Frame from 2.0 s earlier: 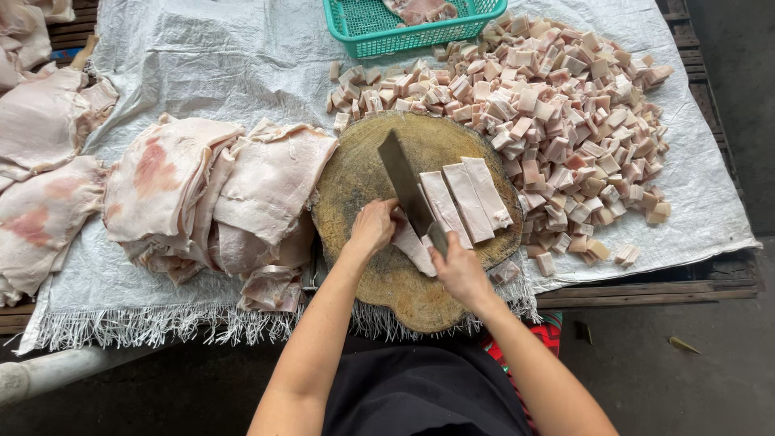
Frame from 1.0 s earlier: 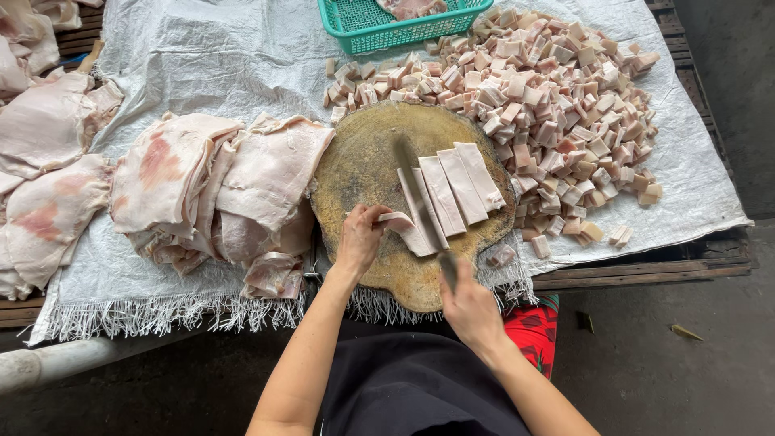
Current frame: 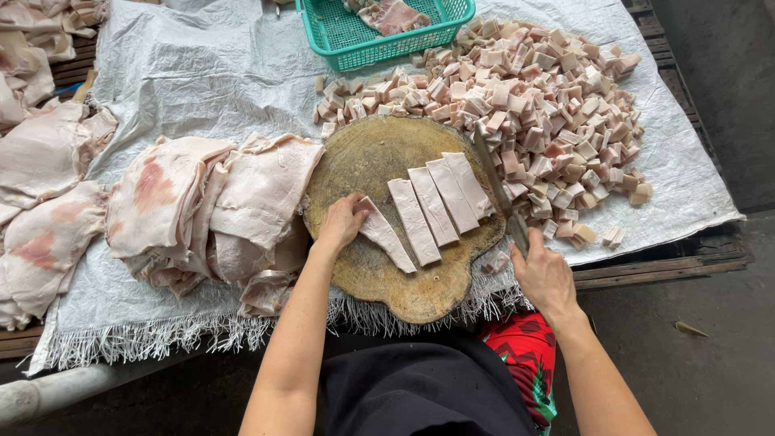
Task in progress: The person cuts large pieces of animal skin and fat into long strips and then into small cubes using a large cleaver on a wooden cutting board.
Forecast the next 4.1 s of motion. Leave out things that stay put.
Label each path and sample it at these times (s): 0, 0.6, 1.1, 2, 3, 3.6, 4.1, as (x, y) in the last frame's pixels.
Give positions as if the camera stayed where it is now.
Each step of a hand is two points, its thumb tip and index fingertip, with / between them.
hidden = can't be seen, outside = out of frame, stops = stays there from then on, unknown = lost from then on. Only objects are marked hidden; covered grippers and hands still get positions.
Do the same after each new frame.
large cleaver: (496, 184) (435, 205) (492, 201) (475, 124) (457, 184) (447, 188) (468, 134)
ragged-edged strip of skin: (469, 184) (469, 184) (411, 214) (435, 200) (433, 207) (440, 208) (441, 211)
tapered strip of skin: (384, 234) (335, 255) (330, 236) stops
left hand: (366, 214)/(361, 197) (319, 220)/(312, 203) (406, 199)/(392, 182) (409, 210)/(401, 203) (418, 212)/(413, 207) (427, 212)/(422, 208) (430, 213)/(423, 201)
right hand: (513, 246)/(528, 239) (467, 270)/(474, 257) (499, 266)/(514, 263) (492, 224)/(504, 215) (477, 243)/(489, 239) (464, 246)/(481, 236) (484, 236)/(496, 225)

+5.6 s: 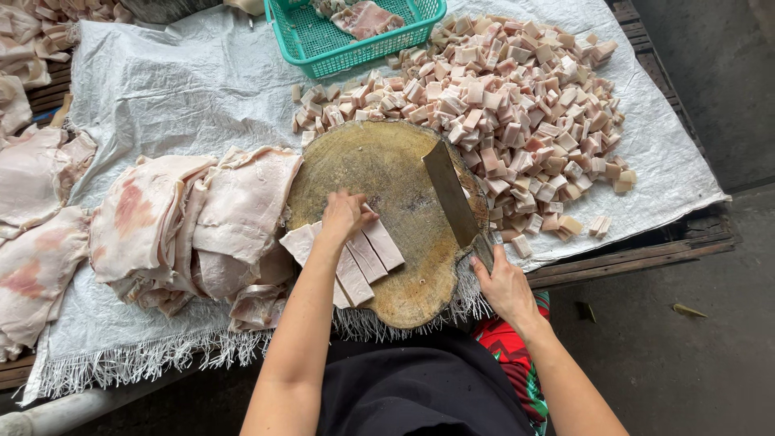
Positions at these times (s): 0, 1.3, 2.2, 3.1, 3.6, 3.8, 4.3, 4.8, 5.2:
large cleaver: (453, 197) (432, 195) (440, 173) (429, 156) (412, 204) (430, 181) (443, 228) (450, 203) (435, 182)
rectangular strip of skin: (380, 240) (397, 229) (412, 228) (418, 223) (407, 232) (411, 216) hidden hidden hidden
rectangular strip of skin: (364, 254) (364, 254) (364, 254) (364, 254) (364, 254) (364, 254) (366, 262) (393, 246) (383, 239)
left hand: (377, 218)/(364, 210) (377, 233)/(374, 224) (396, 231)/(393, 229) (402, 226)/(399, 224) (401, 226)/(395, 225) (376, 214)/(372, 203) (362, 222)/(348, 216) (375, 219)/(377, 208) (370, 245)/(365, 238)
right hand: (474, 259)/(491, 253) (463, 258)/(473, 256) (467, 248)/(477, 245) (459, 246)/(470, 234) (443, 265)/(454, 259) (462, 262)/(472, 255) (479, 284)/(492, 273) (478, 266)/(494, 262) (464, 259)/(474, 248)

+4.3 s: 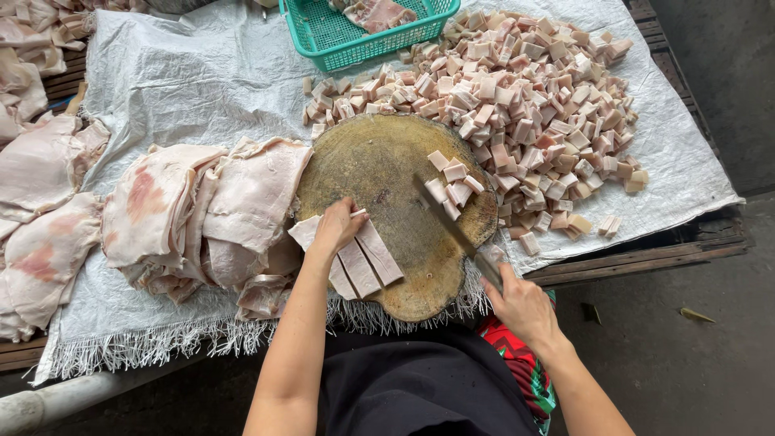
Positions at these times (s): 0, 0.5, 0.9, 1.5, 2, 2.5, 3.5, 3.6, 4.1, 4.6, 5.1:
large cleaver: (451, 224) (458, 199) (444, 177) (436, 185) (421, 197) (445, 135) (413, 211) (412, 204) (399, 183) (458, 172) (508, 173)
rectangular strip of skin: (377, 251) (411, 230) (392, 228) (370, 220) (380, 214) (390, 214) (391, 218) (390, 214) (388, 215) (394, 214) hidden
handful of skin cubes: (453, 183) (453, 183) (453, 183) (453, 183) (453, 183) (453, 183) (453, 183) (453, 183) (453, 183) (453, 183) (502, 124)
left hand: (369, 216)/(355, 210) (383, 213)/(385, 203) (377, 240)/(371, 233) (377, 236)/(375, 230) (381, 230)/(378, 224) (392, 228)/(387, 222) (397, 223)/(394, 221) (396, 225)/(394, 222) (396, 224)/(393, 221) (406, 224)/(391, 209) (462, 198)/(432, 151)
right hand: (486, 281)/(499, 270) (484, 263)/(501, 260) (471, 255)/(481, 245) (464, 249)/(475, 252) (443, 252)/(461, 244) (471, 237)/(486, 225) (442, 269)/(459, 259) (447, 265)/(462, 259) (435, 262)/(449, 256) (477, 253)/(490, 247) (502, 246)/(515, 243)

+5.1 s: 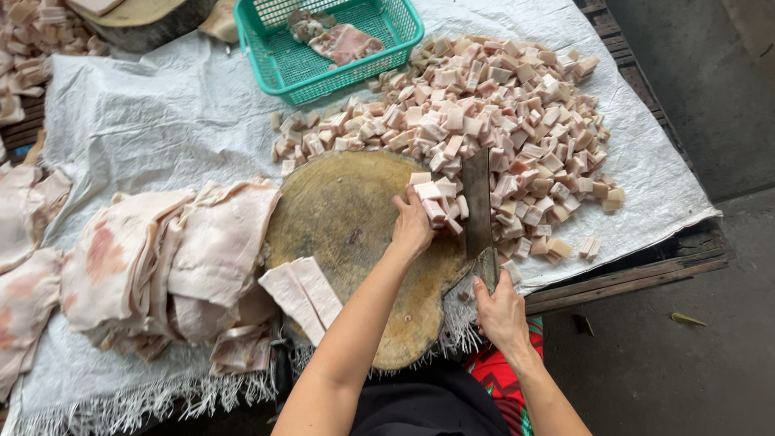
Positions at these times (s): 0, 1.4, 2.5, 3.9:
large cleaver: (478, 206) (476, 189) (414, 218) (413, 209)
long strip of skin: (318, 291) (368, 249) (373, 272) (369, 271)
left hand: (437, 229)/(404, 183) (348, 225)/(335, 205) (356, 268)/(349, 263) (366, 264)/(363, 261)
right hand: (477, 280)/(491, 275) (492, 257)/(502, 254) (447, 295)/(460, 282) (441, 278)/(453, 279)

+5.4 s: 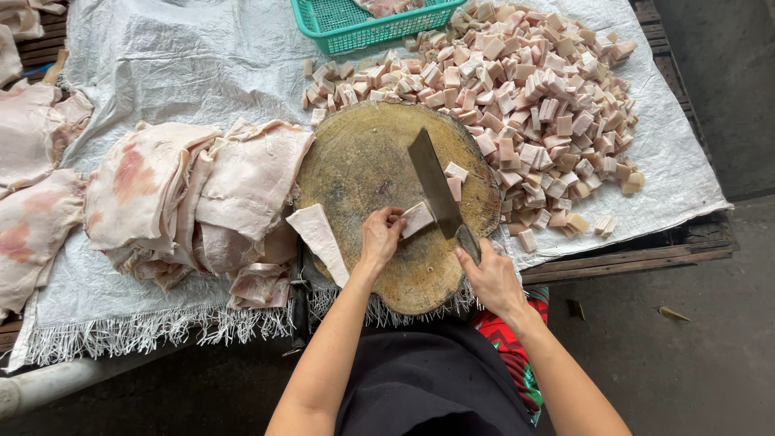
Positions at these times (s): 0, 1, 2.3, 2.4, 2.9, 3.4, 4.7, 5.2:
large cleaver: (436, 185) (496, 167) (479, 183) (477, 187) (482, 187) (456, 152) (443, 178) (422, 192)
tapered strip of skin: (318, 239) (318, 239) (327, 244) (331, 250) (407, 208) (407, 221) stops
left hand: (402, 219)/(401, 213) (433, 230)/(405, 190) (317, 231)/(302, 209) (321, 234)/(303, 219) (389, 206)/(385, 182) (380, 226)/(377, 215) (388, 223)/(389, 217) (390, 222)/(388, 217)
right hand: (458, 248)/(468, 250) (499, 240)/(503, 248) (488, 254)/(504, 245) (487, 254)/(505, 243) (491, 254)/(508, 246) (480, 241)/(491, 231) (464, 241)/(473, 247) (447, 254)/(463, 252)

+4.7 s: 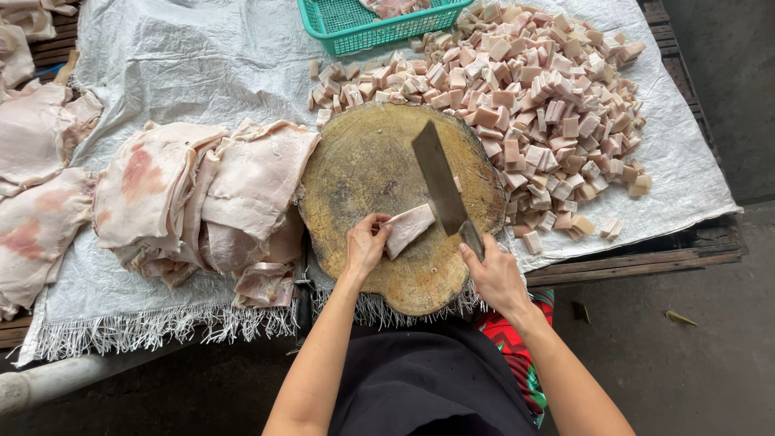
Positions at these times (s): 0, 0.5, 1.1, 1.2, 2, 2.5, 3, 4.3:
large cleaver: (441, 182) (421, 196) (434, 171) (432, 144) (435, 204) (427, 205) (425, 152) (418, 188)
left hand: (388, 227)/(388, 220) (389, 225)/(388, 220) (396, 220)/(393, 216) (397, 219)/(393, 216) (392, 218)/(393, 214) (398, 229)/(389, 214) (401, 230)/(389, 217) (401, 233)/(396, 199)
right hand: (462, 245)/(471, 250) (445, 258)/(461, 255) (461, 247)/(470, 239) (464, 242)/(475, 232) (459, 265)/(466, 264) (453, 266)/(468, 260) (450, 260)/(461, 248) (447, 261)/(458, 253)

